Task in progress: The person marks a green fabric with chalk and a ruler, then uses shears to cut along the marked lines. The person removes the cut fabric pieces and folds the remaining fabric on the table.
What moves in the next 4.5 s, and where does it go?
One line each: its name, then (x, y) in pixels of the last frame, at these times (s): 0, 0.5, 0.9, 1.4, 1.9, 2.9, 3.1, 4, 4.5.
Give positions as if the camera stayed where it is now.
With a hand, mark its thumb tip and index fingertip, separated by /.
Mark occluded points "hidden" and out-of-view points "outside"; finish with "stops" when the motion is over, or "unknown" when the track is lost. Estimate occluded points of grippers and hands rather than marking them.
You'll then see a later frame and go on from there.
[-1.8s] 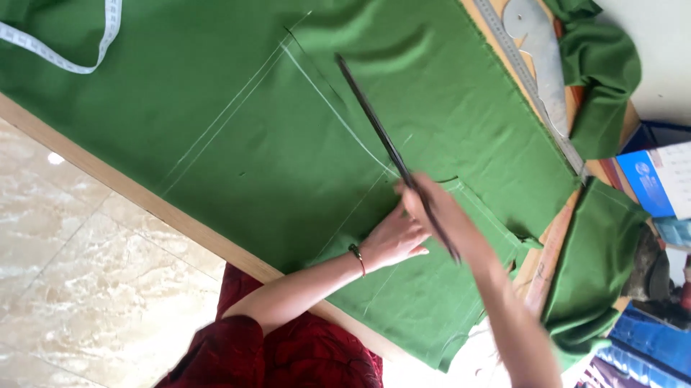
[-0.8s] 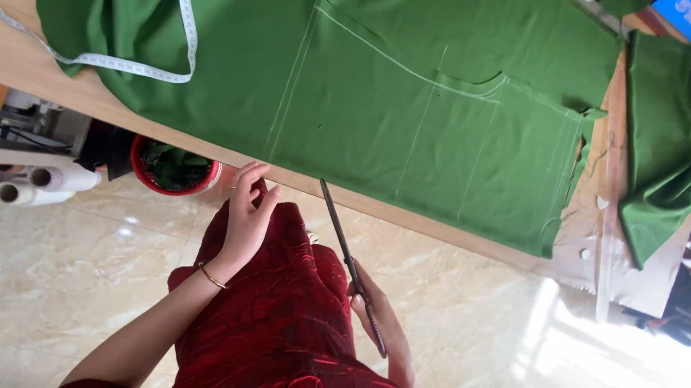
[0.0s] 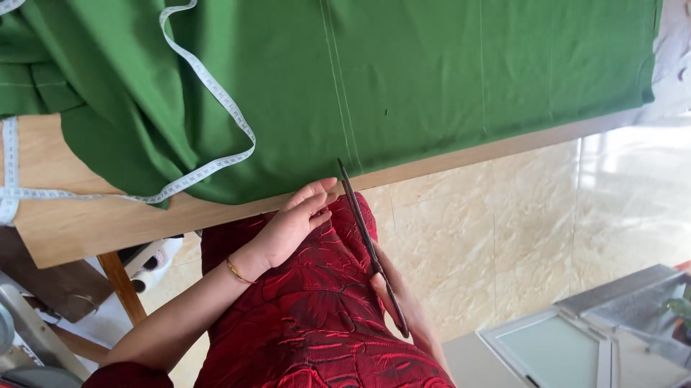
large tailor's shears: (370, 248) (355, 239) (354, 235) (359, 227) (358, 219) (353, 187) (350, 176) (343, 137) (338, 114)
left hand: (323, 196)/(334, 182) (317, 188)/(330, 174) (318, 187)/(331, 172) (327, 189)/(338, 173) (328, 189)/(338, 172) (325, 186)/(335, 171) (323, 186)/(335, 172) (317, 186)/(333, 174) (312, 187)/(328, 174)
right hand: (375, 275)/(369, 240) (350, 259)/(353, 225) (350, 256)/(353, 222) (361, 254)/(356, 224) (364, 244)/(355, 219) (356, 206)/(340, 205) (352, 196)/(343, 203) (343, 161)/(335, 171) (340, 136)/(333, 156)

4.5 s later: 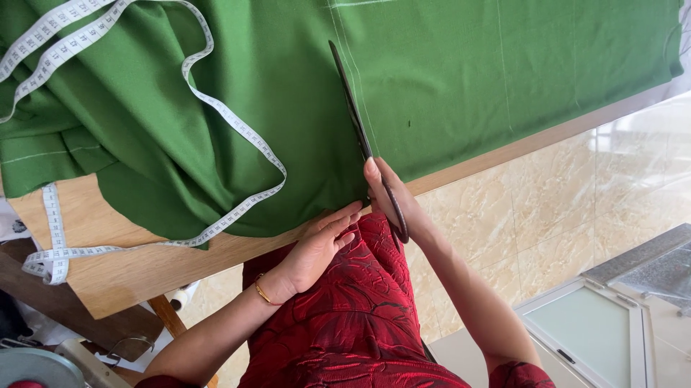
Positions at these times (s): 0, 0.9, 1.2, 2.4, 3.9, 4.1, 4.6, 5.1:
large tailor's shears: (364, 140) (354, 112) (351, 110) (398, 177) outside outside outside outside
large green fabric sheet: (221, 108) (221, 108) (221, 108) (154, 72) outside outside outside outside
left hand: (348, 218)/(360, 200) (343, 220)/(356, 202) (343, 220)/(356, 202) (216, 124)/(117, 88) outside outside outside outside
right hand: (369, 163)/(362, 181) (354, 122)/(352, 150) (351, 119)/(351, 148) (412, 189)/(381, 195) outside outside outside outside

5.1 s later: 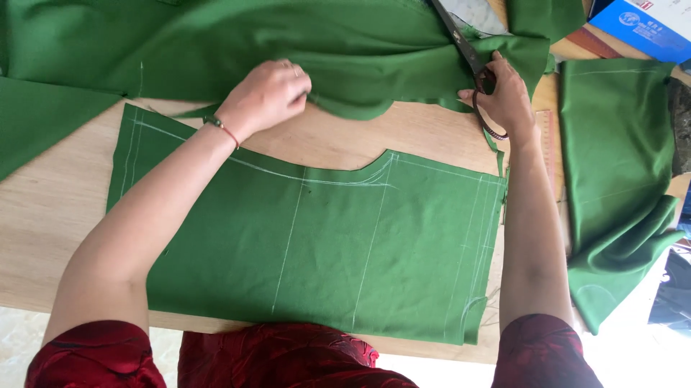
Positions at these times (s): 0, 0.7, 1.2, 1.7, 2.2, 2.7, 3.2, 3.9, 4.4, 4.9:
large tailor's shears: (475, 65) (476, 69) (474, 75) (474, 75) (476, 77) (498, 93) (590, 146) (585, 220) (590, 208) (600, 226)
large green fabric sheet: (259, 48) (262, 38) (267, 43) (267, 43) (267, 43) (267, 43) (267, 43) (507, 100) (505, 118) (505, 118)
left hand: (299, 90)/(297, 97) (300, 86)/(294, 60) (285, 203)/(273, 172) (285, 206)/(271, 173) (284, 211)/(269, 178) (474, 269)/(472, 254) (497, 201)/(500, 188) (526, 131)/(520, 128) (512, 216)/(511, 208) (510, 208)/(513, 207)
right hand: (459, 95)/(485, 73) (464, 100)/(489, 65) (473, 166)/(486, 156) (506, 182)/(512, 171) (493, 137)/(495, 116) (527, 128)/(531, 110) (591, 184)/(610, 170) (615, 249)/(595, 244) (616, 225)/(592, 233) (640, 241)/(612, 254)

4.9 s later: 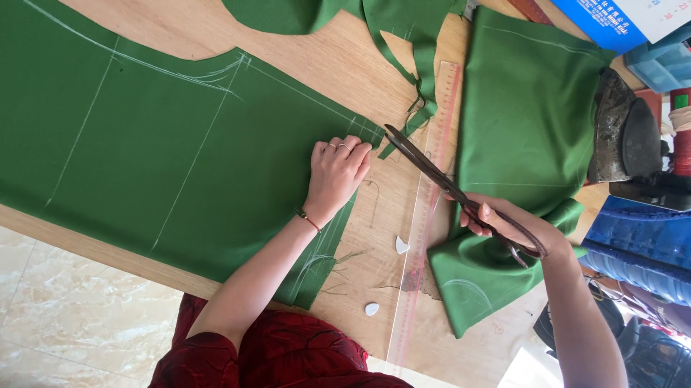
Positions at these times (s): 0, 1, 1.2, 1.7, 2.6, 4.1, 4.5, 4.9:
large tailor's shears: (459, 194) (440, 163) (441, 162) (442, 160) (441, 109) hidden (456, 134) (456, 134)
chalk-marked green fabric panel: (135, 145) (135, 145) (135, 145) (135, 145) (135, 145) (141, 127) (130, 134) (185, 157)
small curved green fabric scrap: (314, 281) (314, 281) (314, 281) (314, 281) (314, 281) (344, 278) (368, 312) (368, 312)
left hand: (364, 150)/(367, 149) (365, 148)/(368, 149) (364, 148)/(368, 149) (365, 147)/(368, 150) (317, 220)/(312, 191) outside outside (24, 124)/(13, 89)
right hand: (475, 202)/(458, 225) (440, 186)/(430, 163) (443, 184)/(432, 162) (442, 183)/(434, 162) (440, 165)/(455, 128) (286, 285)/(319, 288) (304, 284)/(329, 283) (304, 229)/(334, 228)

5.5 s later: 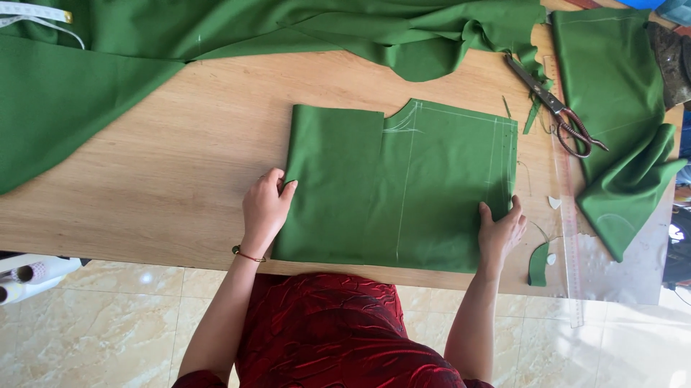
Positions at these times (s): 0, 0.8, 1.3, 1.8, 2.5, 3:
chalk-marked green fabric panel: (391, 189) (389, 187) (386, 193) (334, 193) stops
left hand: (295, 184)/(285, 180) (351, 208)/(337, 194) (335, 201)/(331, 200) (258, 177)/(240, 165) (265, 152)/(247, 132) (262, 149)/(243, 129)
right hand: (481, 205)/(514, 198) (498, 205)/(509, 203) (473, 203)/(496, 193) (468, 200)/(485, 189) (471, 200)/(488, 189) (479, 202)/(496, 193)

